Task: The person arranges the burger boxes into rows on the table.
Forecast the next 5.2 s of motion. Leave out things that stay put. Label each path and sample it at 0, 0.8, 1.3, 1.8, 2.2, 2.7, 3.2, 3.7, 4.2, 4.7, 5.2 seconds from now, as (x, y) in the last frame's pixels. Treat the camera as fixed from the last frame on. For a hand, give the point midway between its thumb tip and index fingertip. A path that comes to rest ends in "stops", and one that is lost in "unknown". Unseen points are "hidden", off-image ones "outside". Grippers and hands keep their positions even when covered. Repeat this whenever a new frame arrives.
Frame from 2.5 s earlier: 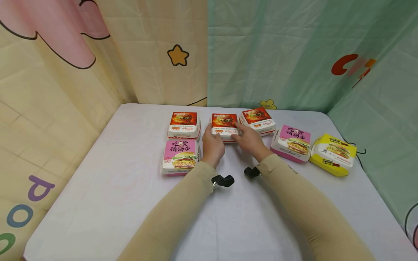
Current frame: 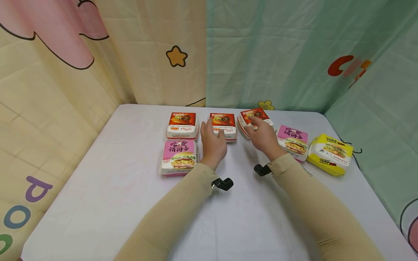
left hand: (215, 122) (228, 122) (248, 125) (255, 129) (255, 131) (253, 130) stops
right hand: (246, 122) (253, 119) (260, 118) (261, 119) (261, 120) (263, 122) (264, 122) stops

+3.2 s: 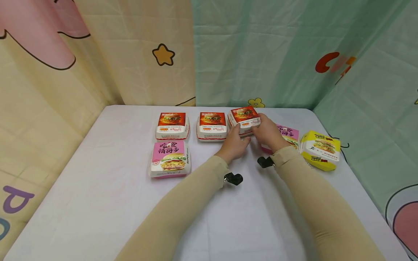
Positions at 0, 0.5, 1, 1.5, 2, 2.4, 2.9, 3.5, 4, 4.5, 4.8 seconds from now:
red and white burger box: (245, 120) (245, 120) (246, 121) (247, 121) (247, 121) (248, 118) (250, 111) (252, 110) (250, 113) (243, 120) (237, 127)
left hand: (244, 130) (243, 129) (242, 129) (241, 129) (241, 130) (242, 128) (243, 123) (241, 120) (238, 122) (229, 129) (224, 134)
right hand: (255, 120) (255, 121) (256, 122) (257, 122) (257, 122) (258, 118) (261, 113) (262, 113) (260, 117) (252, 126) (247, 133)

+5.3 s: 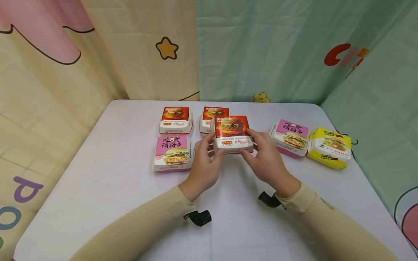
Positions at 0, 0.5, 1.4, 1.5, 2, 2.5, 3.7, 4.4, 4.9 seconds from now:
red and white burger box: (233, 134) (225, 141) (218, 150) stops
left hand: (219, 141) (212, 145) (207, 152) stops
right hand: (243, 141) (234, 147) (228, 153) (228, 153) (228, 151) (228, 153) stops

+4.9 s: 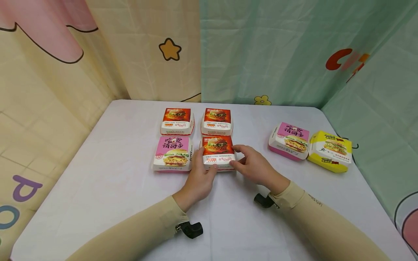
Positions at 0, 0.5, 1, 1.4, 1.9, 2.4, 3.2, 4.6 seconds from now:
right hand: (229, 157) (229, 157) (230, 156) (231, 156) (232, 156) (238, 150) (278, 135) (289, 138)

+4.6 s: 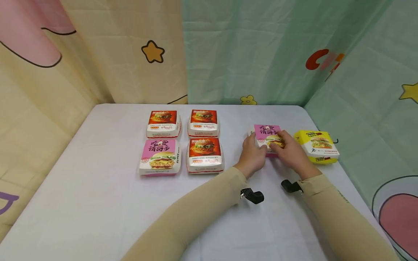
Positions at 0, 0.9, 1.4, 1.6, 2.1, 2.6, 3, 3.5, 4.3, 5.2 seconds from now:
pink burger box: (267, 140) (266, 140) (266, 140) (266, 140) (266, 140) (265, 140) (262, 137) (255, 134) (248, 129) (246, 127)

